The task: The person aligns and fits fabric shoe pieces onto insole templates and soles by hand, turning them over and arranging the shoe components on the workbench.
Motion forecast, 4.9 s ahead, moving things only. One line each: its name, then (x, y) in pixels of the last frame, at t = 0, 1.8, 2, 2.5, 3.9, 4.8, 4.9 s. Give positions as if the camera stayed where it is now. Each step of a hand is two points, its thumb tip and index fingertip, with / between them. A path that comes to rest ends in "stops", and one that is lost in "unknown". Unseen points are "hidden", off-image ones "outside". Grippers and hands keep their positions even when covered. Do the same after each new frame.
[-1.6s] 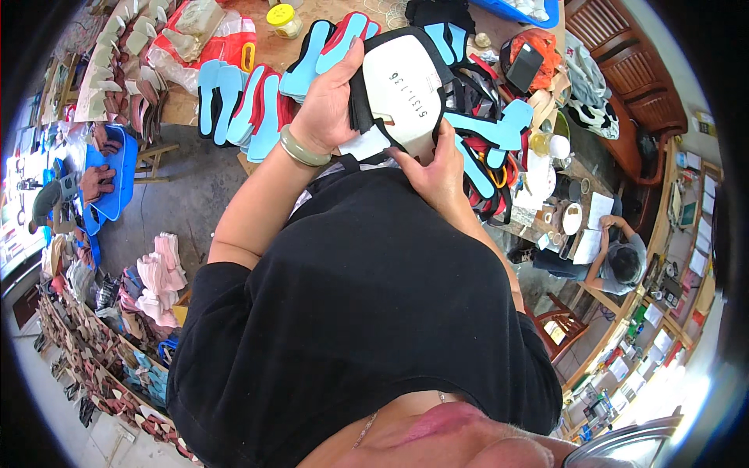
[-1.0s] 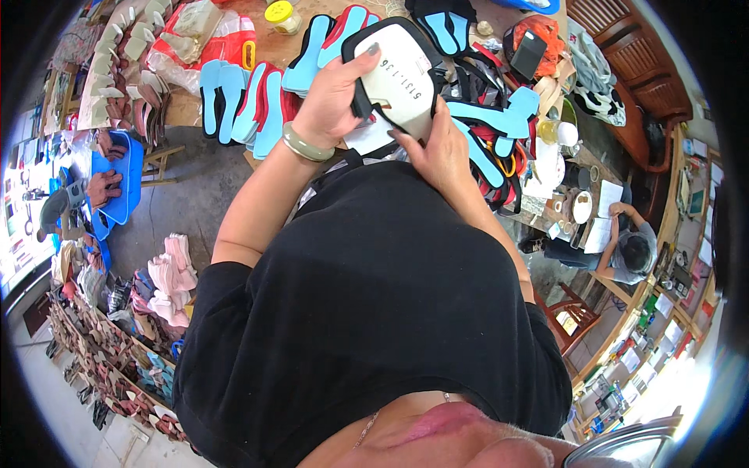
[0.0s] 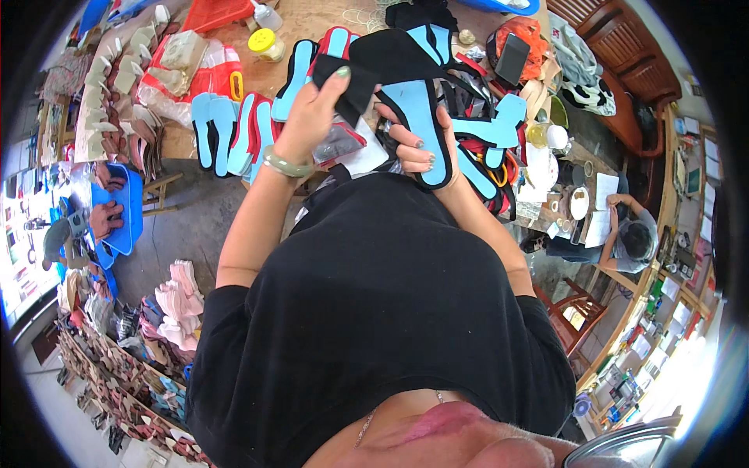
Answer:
blue insole with white underside: (415, 111) (346, 169) (353, 162) (363, 153) (419, 28) (413, 40) (413, 40)
blue insole with white underside: (474, 173) (474, 173) (474, 173) (474, 173) (474, 173) (474, 173) (461, 155)
black fabric shoe upper: (380, 64) (335, 96) (351, 97) (360, 98) (405, 11) (395, 21) (395, 21)
black fabric shoe upper: hidden hidden hidden hidden (333, 60) (359, 83) (364, 90)
left hand: (343, 73)/(366, 79) (376, 110)/(380, 108) (393, 114)/(395, 113) (385, 127)/(382, 121) (314, 70)/(330, 49) (335, 71)/(363, 65) (342, 78)/(370, 71)
right hand: (445, 104)/(380, 110) (397, 110)/(391, 98) (413, 112)/(407, 102) (400, 122)/(398, 112) (425, 44)/(435, 28) (470, 111)/(474, 96) (470, 149)/(476, 127)

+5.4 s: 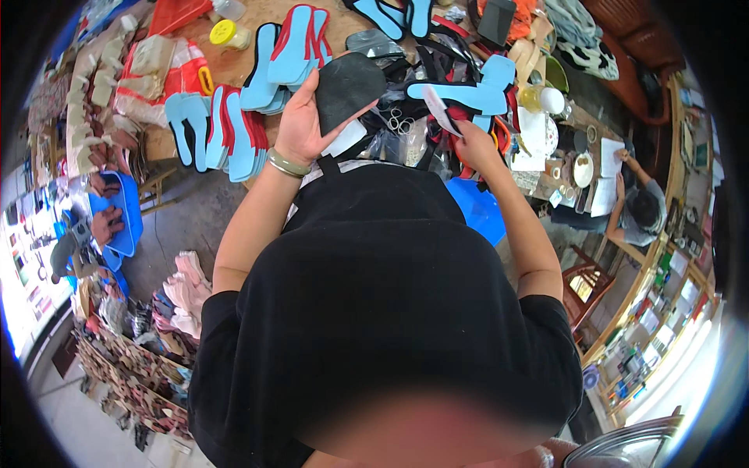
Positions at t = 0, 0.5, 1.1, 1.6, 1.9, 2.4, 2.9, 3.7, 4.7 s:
blue insole with white underside: (442, 113) (414, 96) (384, 111) (372, 108) (343, 100) (427, 5) (426, 14) stops
black fabric shoe upper: (349, 89) (359, 80) (341, 102) (331, 101) (309, 91) outside hidden hidden hidden
black fabric shoe upper: (350, 77) (350, 77) (350, 77) (350, 77) (350, 77) (350, 77) (348, 78) (362, 81) (371, 97)
left hand: (313, 69)/(353, 59) (329, 60)/(377, 46) (322, 63)/(374, 46) (329, 72)/(360, 59) (311, 63)/(324, 46) (272, 90)/(282, 67) (249, 455)/(248, 436) (349, 101)/(356, 77) (353, 106)/(363, 90)
right hand: (461, 140)/(455, 122) (432, 133)/(430, 105) (412, 140)/(408, 112) (407, 132)/(402, 107) (403, 128)/(368, 116) (415, 23)/(435, 10) (367, 78)/(377, 62) (367, 93)/(362, 82) (376, 98)/(367, 94)

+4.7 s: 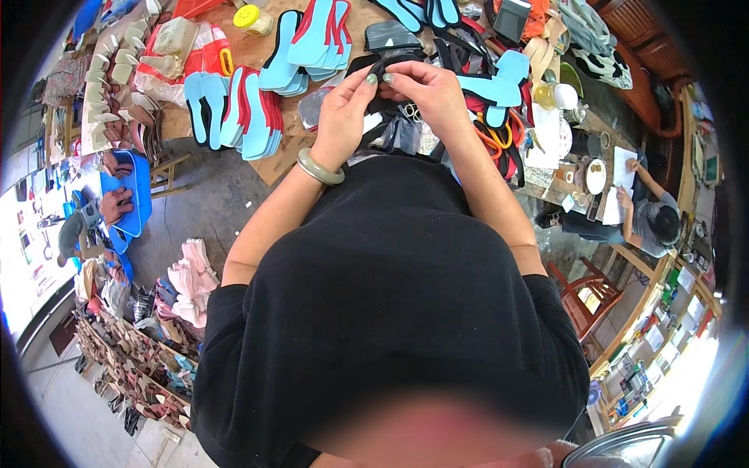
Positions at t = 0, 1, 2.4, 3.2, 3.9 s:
blue insole with white underside: (508, 77) (508, 77) (508, 77) (507, 76) (481, 88)
blue insole with white underside: (485, 88) (478, 87) (458, 87) stops
black fabric shoe upper: (389, 68) (408, 77) (348, 43) (365, 110) (313, 98)
left hand: (371, 82)/(381, 69) (399, 98)/(408, 94) (363, 79)/(382, 77) (374, 127)/(388, 132) (345, 117)/(358, 111)
right hand: (393, 75)/(384, 72) (455, 88)/(454, 75) (453, 105)/(450, 97) (490, 108)/(514, 92) (473, 128)/(489, 113)

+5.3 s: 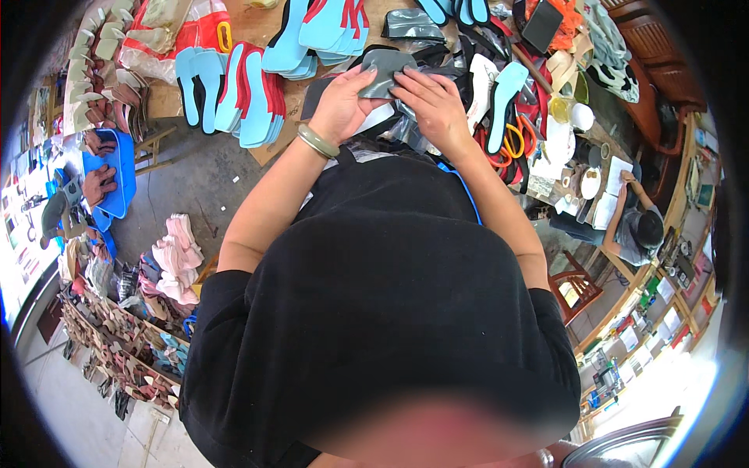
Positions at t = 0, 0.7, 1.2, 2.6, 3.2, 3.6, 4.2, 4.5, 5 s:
blue insole with white underside: (506, 96) (506, 96) (506, 96) (519, 111) (480, 156) (475, 156) (460, 130) (461, 142) (442, 118)
black fabric shoe upper: (384, 74) (430, 104) (424, 127) (466, 199) (484, 263) (487, 248) (472, 242) (463, 239) (440, 193)
left hand: (368, 68)/(384, 62) (367, 76)/(416, 79) (376, 99)/(407, 91) (404, 98)/(446, 84) (441, 104)/(486, 85) (438, 101)/(482, 80) unknown
right hand: (411, 100)/(400, 86) (406, 118)/(406, 108) (403, 123)/(400, 118) (518, 151)/(522, 128) (485, 178)/(486, 150) (484, 180)/(485, 151) (479, 173)/(479, 145) (475, 171)/(474, 143) (459, 156)/(482, 120)

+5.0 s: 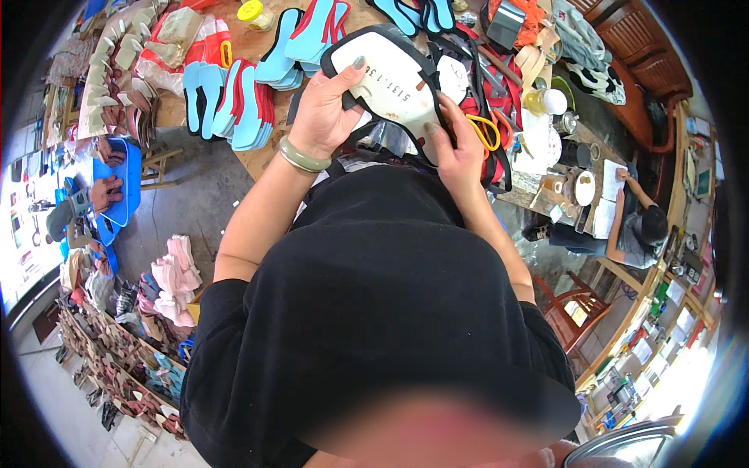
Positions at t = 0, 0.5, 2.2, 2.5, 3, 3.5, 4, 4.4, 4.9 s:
blue insole with white underside: (393, 91) (377, 67) (342, 41) (350, 31) (376, 26) (397, 5) stops
blue insole with white underside: (452, 82) (452, 82) (452, 82) (452, 82) (452, 82) (452, 82) (449, 91) (459, 83) (396, 59)
black fabric shoe upper: (349, 94) (346, 56) outside outside outside outside stops
black fabric shoe upper: hidden hidden hidden hidden (295, 13) (311, 37) (384, 55) (380, 52) (355, 55)
left hand: (361, 65)/(372, 51) (346, 43)/(359, 51) (364, 21)/(369, 25) (367, 28)/(368, 27) (273, 26)/(288, 8) (290, 44)/(305, 23) (357, 32)/(388, 26) (344, 29)/(377, 16) (339, 19)/outside
right hand: (421, 133)/(438, 96) (388, 124)/(405, 73) (379, 34)/(376, 21) (381, 29)/(381, 24) outside (454, 21)/(456, 20) (440, 117)/(467, 115) (468, 116)/(473, 110) (433, 119)/(437, 104)

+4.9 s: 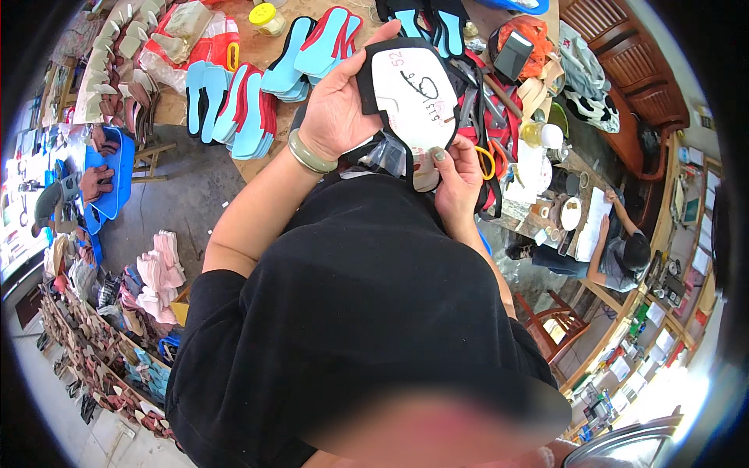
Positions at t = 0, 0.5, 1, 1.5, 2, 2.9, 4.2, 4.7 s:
blue insole with white underside: (408, 23) (408, 23) (408, 23) (408, 23) (408, 23) (380, 13) hidden hidden
blue insole with white underside: (415, 105) (412, 113) (400, 106) (377, 85) (423, 19) (404, 22) hidden hidden
black fabric shoe upper: (396, 2) (396, 2) (396, 2) (396, 2) (396, 2) outside hidden hidden
black fabric shoe upper: (369, 84) (365, 89) (349, 96) (333, 76) outside outside hidden hidden
stack of blue insoles with black uppers: (426, 23) (426, 23) (426, 23) (426, 23) (426, 23) (406, 15) (383, 3) (393, 32)
left hand: (361, 50)/(397, 29) (361, 53)/(398, 33) (355, 72)/(390, 55) (338, 56)/(360, 42) (355, 35)/(359, 32) (379, 15)/(383, 17) (373, 11)/(380, 13) (387, 28)/(382, 9)
right hand: (436, 153)/(441, 138) (433, 156)/(440, 140) (420, 151)/(425, 134) (405, 128)/(391, 119) (411, 35)/(426, 23) (432, 37)/(462, 27) (395, 22)/(420, 12) (391, 34)/(409, 5)

